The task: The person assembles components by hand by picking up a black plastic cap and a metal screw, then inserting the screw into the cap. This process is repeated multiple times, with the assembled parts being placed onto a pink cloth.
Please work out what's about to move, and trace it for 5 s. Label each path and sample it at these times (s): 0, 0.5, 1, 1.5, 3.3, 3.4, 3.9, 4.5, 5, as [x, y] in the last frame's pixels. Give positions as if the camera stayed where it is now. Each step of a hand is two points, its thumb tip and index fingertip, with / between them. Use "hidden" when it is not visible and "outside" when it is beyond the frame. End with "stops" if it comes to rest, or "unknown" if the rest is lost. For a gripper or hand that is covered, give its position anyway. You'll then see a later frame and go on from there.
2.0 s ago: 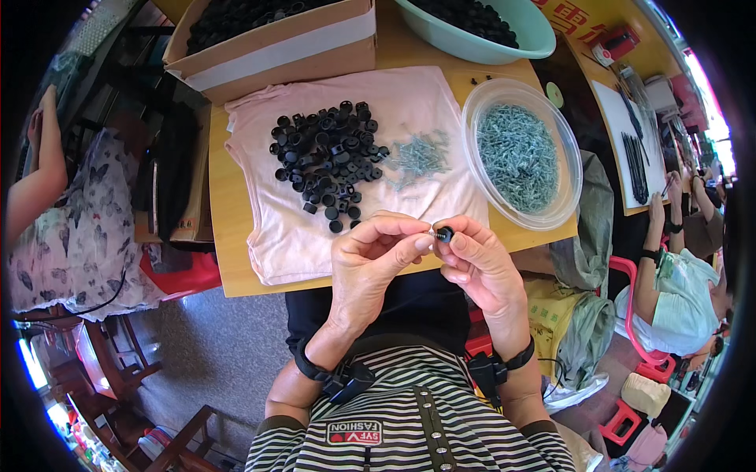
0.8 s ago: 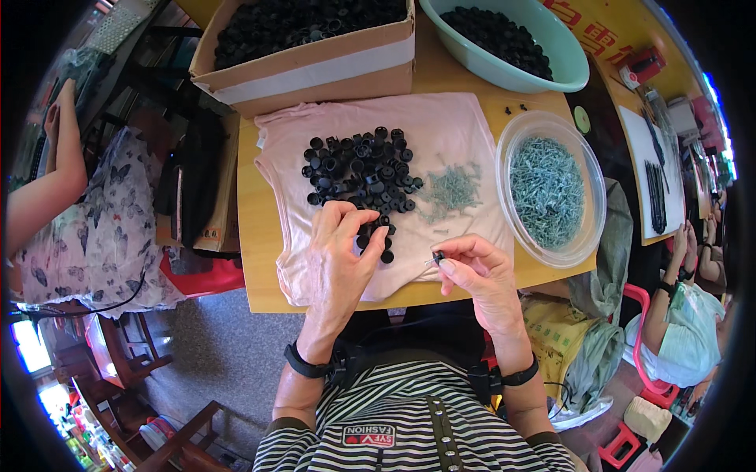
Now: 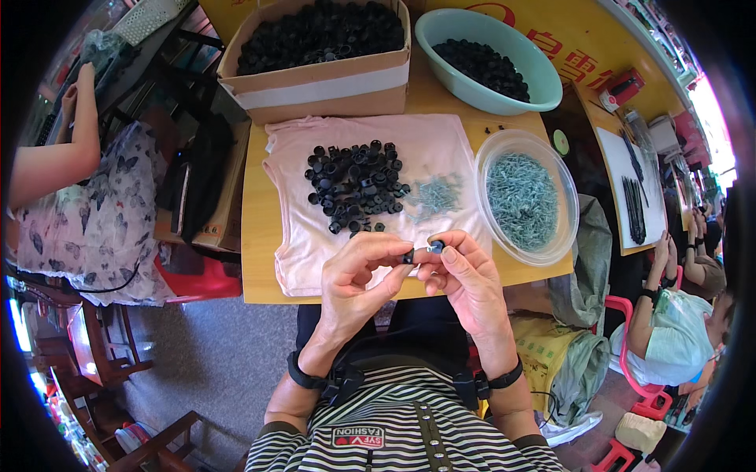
small black plastic disc: [437, 247] [445, 255] [439, 258] [435, 248] [422, 260] [423, 258] [424, 259] [423, 249] [499, 106]
black plastic cap: [409, 256] [410, 265] [405, 254] [410, 251] [415, 260] [416, 259] [418, 259] [418, 249] [497, 107]
left hand: [402, 271]/[404, 243] [404, 281]/[402, 259] [395, 267]/[392, 244] [404, 266]/[401, 240] [408, 274]/[406, 250] [408, 271]/[406, 247] [412, 270]/[408, 251] [409, 261]/[406, 248] [442, 286]/[446, 229]
right hand: [452, 249]/[436, 240] [460, 261]/[443, 248] [444, 269]/[440, 248] [448, 252]/[435, 239] [432, 276]/[430, 251] [436, 271]/[430, 247] [424, 272]/[428, 239] [425, 260]/[427, 233] [500, 116]/[503, 103]

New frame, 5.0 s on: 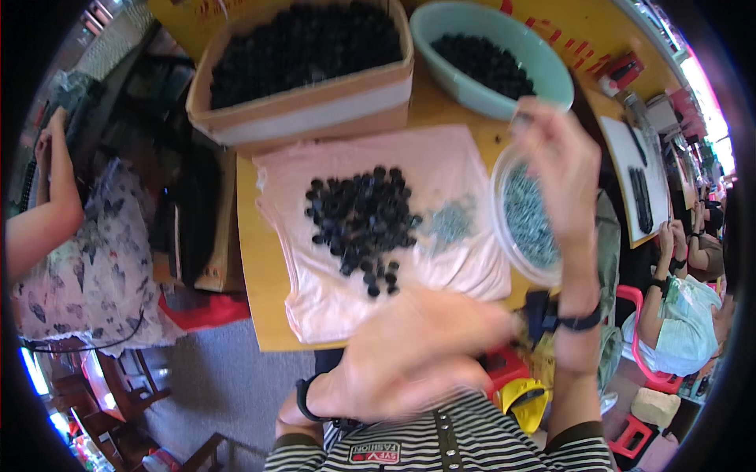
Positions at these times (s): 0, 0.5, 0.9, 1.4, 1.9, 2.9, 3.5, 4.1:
small black plastic disc: hidden hidden [417, 186] [421, 233] [423, 286] [426, 280] [441, 278] hidden
left hand: [474, 348]/[479, 294] outside [372, 350]/[392, 338] [412, 290]/[418, 268] [416, 294]/[426, 275] [419, 293]/[428, 261] [412, 266]/[420, 255] [425, 261]/[426, 252]
right hand: [523, 133]/[525, 116] [438, 190]/[435, 180] [422, 193]/[421, 181] [424, 281]/[422, 268] [435, 287]/[427, 275] [438, 284]/[435, 273] [443, 286]/[445, 272] [451, 280]/[456, 263]

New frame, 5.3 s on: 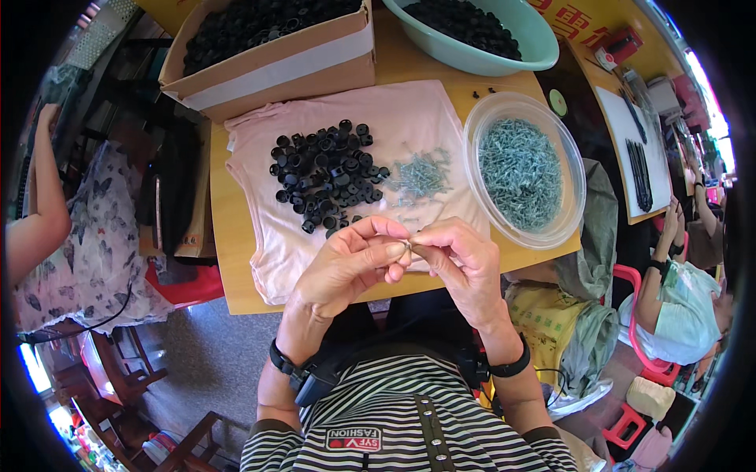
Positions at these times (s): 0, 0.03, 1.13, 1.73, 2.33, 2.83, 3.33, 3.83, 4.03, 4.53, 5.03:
small black plastic disc: hidden hidden [431, 254] [421, 273] [512, 207] [436, 258] [456, 257] [491, 245] [492, 248] [482, 244] [493, 234]
small metal screw: [405, 244] [405, 245] [418, 255] [463, 234] [505, 214] [430, 262] [448, 261] [484, 248] [486, 252] [477, 250] [492, 238]
black plastic cap: hidden hidden hidden hidden hidden [404, 245] [420, 268] [423, 263] [425, 262] [418, 259] [416, 257]
left hand: [394, 244]/[403, 231] [394, 250]/[405, 235] [408, 267]/[403, 257] [403, 281]/[404, 270] [362, 240]/[359, 213] [406, 262]/[396, 243] [414, 285]/[414, 258] [419, 278]/[411, 253] [418, 277]/[414, 252] [411, 274]/[409, 252] [411, 270]/[405, 248]
right hand: [420, 252]/[418, 241] [422, 250]/[421, 240] [427, 265]/[432, 245] [424, 282]/[415, 259] [510, 220]/[510, 198] [445, 262]/[438, 244] [473, 261]/[455, 245] [506, 252]/[486, 229] [505, 255]/[486, 230] [496, 251]/[475, 224] [506, 242]/[482, 219]

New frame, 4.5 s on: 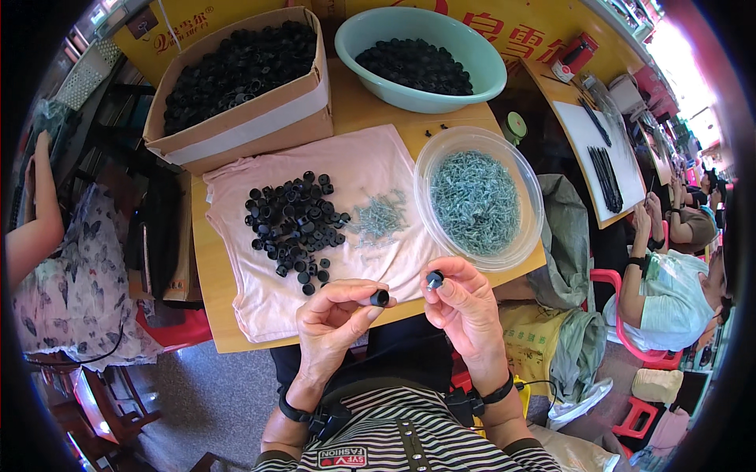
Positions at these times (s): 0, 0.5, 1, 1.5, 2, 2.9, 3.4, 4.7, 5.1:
small black plastic disc: [435, 278] [444, 268] [439, 273] [407, 293] [392, 297] [397, 288] [390, 286] hidden hidden
small metal screw: [431, 284] [444, 271] [437, 277] [395, 292] hidden hidden hidden hidden hidden
right hand: [448, 283]/[428, 261] [457, 274]/[433, 255] [451, 279]/[431, 257] [414, 302]/[413, 279] [402, 308]/[401, 287] [405, 293]/[399, 274] [392, 299]/[389, 267] [408, 88]/[427, 72] [359, 277]/[354, 265]

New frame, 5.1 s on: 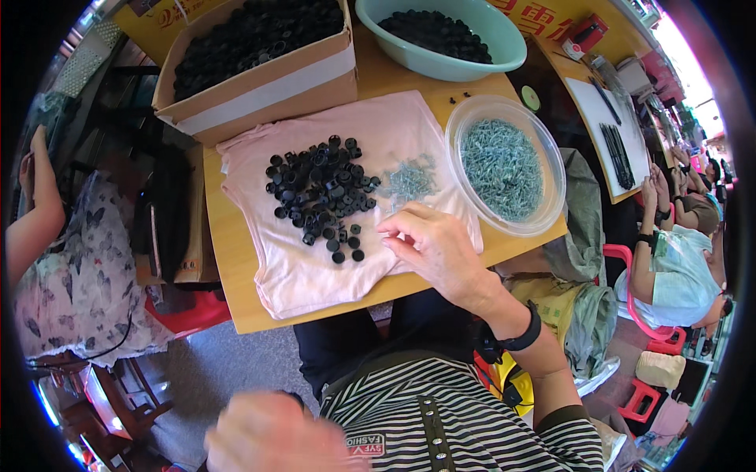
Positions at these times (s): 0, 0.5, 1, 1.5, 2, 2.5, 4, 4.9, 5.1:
small black plastic disc: [356, 229] [365, 227] [396, 232] [426, 237] [450, 243] [439, 253] [429, 248] [457, 261] [463, 243]
small metal screw: hidden hidden hidden hidden [432, 247] [433, 264] [421, 253] [443, 265] [450, 247]
left hand: [300, 468]/[317, 438] [334, 281]/[349, 284] [395, 238]/[396, 228] [381, 237]/[388, 228] [425, 256]/[424, 246] [422, 268]/[423, 256] [347, 267]/[332, 257] [430, 275]/[413, 236] [430, 268]/[421, 239]
right hand: [394, 241]/[388, 229] [372, 231]/[363, 218] [435, 255]/[426, 233] [434, 250]/[423, 230] [460, 245]/[445, 230] [453, 255]/[437, 244] [434, 258]/[430, 241] [453, 272]/[451, 252] [465, 254]/[457, 236]

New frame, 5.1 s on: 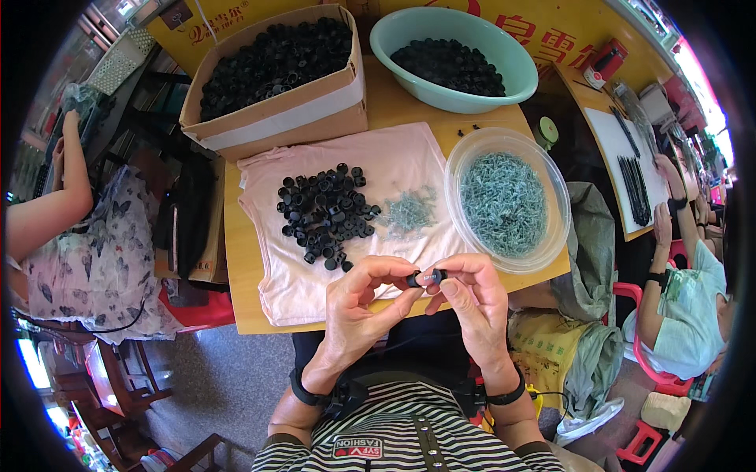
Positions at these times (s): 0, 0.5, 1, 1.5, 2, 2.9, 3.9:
small black plastic disc: [439, 276] [435, 260] [438, 254] [409, 271] [411, 275] [413, 271] [471, 70]
small metal screw: [429, 278] [429, 263] [431, 258] [399, 270] hidden hidden hidden
black plastic cap: [415, 280] [411, 270] [406, 268] [395, 271] [404, 275] [408, 273] [468, 71]
left hand: [413, 296]/[404, 269] [404, 284]/[405, 257] [402, 285]/[396, 258] [388, 283]/[383, 259] [400, 291]/[397, 270] [405, 288]/[399, 271] [299, 254]/[305, 244]
right hand: [443, 287]/[438, 268] [449, 263]/[436, 250] [449, 259]/[439, 243] [416, 283]/[414, 264] [420, 288]/[417, 266] [416, 287]/[417, 257] [463, 81]/[474, 74]

